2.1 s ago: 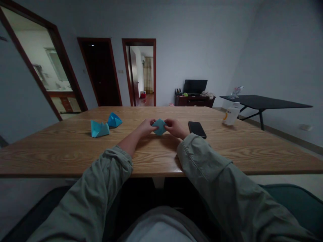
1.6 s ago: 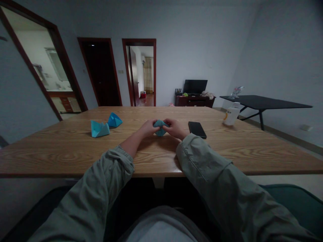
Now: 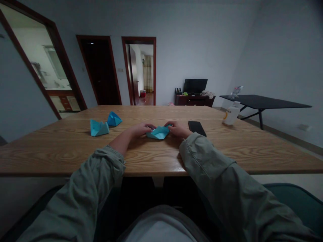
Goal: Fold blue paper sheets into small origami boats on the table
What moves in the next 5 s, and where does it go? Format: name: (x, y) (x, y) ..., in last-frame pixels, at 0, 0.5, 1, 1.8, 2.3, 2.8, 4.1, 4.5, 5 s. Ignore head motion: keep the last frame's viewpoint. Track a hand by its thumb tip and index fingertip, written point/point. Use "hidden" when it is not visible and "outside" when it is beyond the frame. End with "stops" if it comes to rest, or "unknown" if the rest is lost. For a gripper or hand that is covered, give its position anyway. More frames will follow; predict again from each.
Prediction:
left hand: (152, 132)/(156, 130) (159, 132)/(158, 130) (157, 143)/(158, 137) (161, 140)/(161, 132) (162, 139)/(162, 133) (162, 139)/(159, 135) (159, 138)/(162, 131) (159, 138)/(162, 129) (158, 138)/(157, 136)
right hand: (168, 128)/(164, 127) (163, 134)/(161, 124) (164, 134)/(164, 117) (167, 135)/(164, 135) (165, 127)/(166, 133) (161, 125)/(166, 135) (165, 120)/(163, 130) (164, 127)/(162, 128) (166, 129)/(165, 130)

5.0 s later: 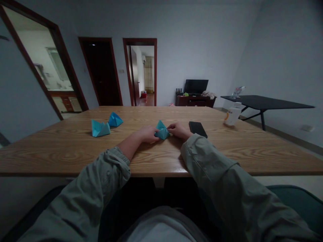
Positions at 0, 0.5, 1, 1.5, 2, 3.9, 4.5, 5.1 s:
light teal paper boat: (100, 128) (100, 128) (100, 128) (100, 128) (100, 128) (103, 130) (141, 123) (140, 124)
left hand: (159, 139)/(158, 137) (159, 139)/(157, 138) (159, 139)/(158, 138) (158, 139)/(157, 138) (154, 134)/(157, 131) (107, 124)/(103, 124) (140, 122)/(141, 118) (139, 128)/(138, 118)
right hand: (167, 130)/(167, 131) (167, 131)/(167, 132) (166, 129)/(165, 129) (167, 125)/(164, 123) (169, 130)/(166, 130) stops

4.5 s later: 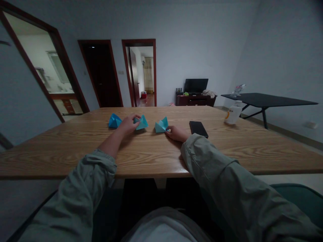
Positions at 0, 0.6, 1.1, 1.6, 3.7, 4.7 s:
bright blue origami paper: (115, 122) (115, 122) (116, 121) (123, 112) (158, 119) (156, 119)
left hand: (140, 122)/(141, 119) (139, 129)/(138, 118) (120, 125)/(116, 123) (117, 115)/(118, 114) (149, 118)/(149, 119) (154, 113)/(153, 108)
right hand: (165, 132)/(166, 131) (166, 133)/(166, 132) (166, 133)/(166, 132) (166, 133)/(166, 132) (170, 118)/(165, 120) (163, 117)/(163, 120)

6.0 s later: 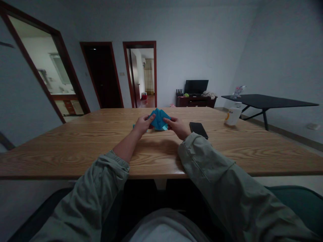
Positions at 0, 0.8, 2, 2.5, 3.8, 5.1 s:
left hand: (156, 115)/(156, 119) (158, 117)/(157, 118) (158, 120)/(159, 113) (151, 119)/(153, 115) (161, 122)/(161, 120) (150, 118)/(152, 115)
right hand: (164, 119)/(163, 122) (162, 120)/(160, 118) (163, 119)/(164, 109) (166, 122)/(162, 115) (160, 126)/(161, 114) (171, 121)/(171, 119)

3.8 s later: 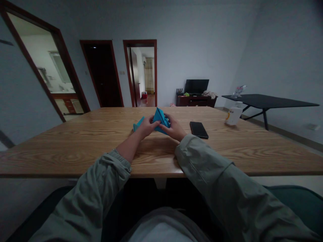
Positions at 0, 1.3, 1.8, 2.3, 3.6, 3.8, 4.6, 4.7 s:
bright blue origami paper: (160, 120) (160, 118) (155, 117) (157, 118) (161, 120) (161, 119) (160, 113) (159, 114)
left hand: (161, 121)/(161, 119) (150, 117)/(152, 115) (149, 112)/(147, 108) (152, 111)/(155, 112) (161, 121)/(157, 120) (159, 120)/(156, 120) (139, 110)/(136, 112) (137, 111)/(133, 112)
right hand: (160, 125)/(161, 114) (171, 121)/(171, 119) (169, 122)/(167, 114) (162, 124)/(157, 114) (162, 123)/(163, 119) (163, 122)/(164, 121) (181, 113)/(184, 114) (182, 113)/(185, 114)

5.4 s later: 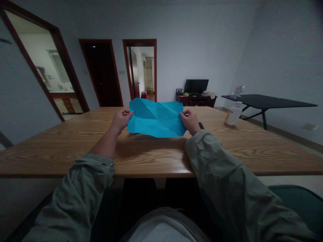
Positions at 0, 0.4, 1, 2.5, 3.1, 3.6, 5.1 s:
bright blue origami paper: (156, 119) (158, 141) (157, 147) (155, 145) (154, 145) (154, 143) (155, 142)
left hand: (134, 113)/(131, 114) (133, 136)/(130, 137) (138, 135)/(137, 134) (136, 132)/(135, 131) (134, 131)/(134, 131) (133, 126)/(132, 127) (150, 139)/(149, 131)
right hand: (180, 113)/(182, 116) (177, 132)/(180, 133) (176, 132)/(179, 133) (177, 132)/(174, 128) (164, 137)/(166, 133) (167, 133)/(171, 127) (180, 154)/(172, 139)

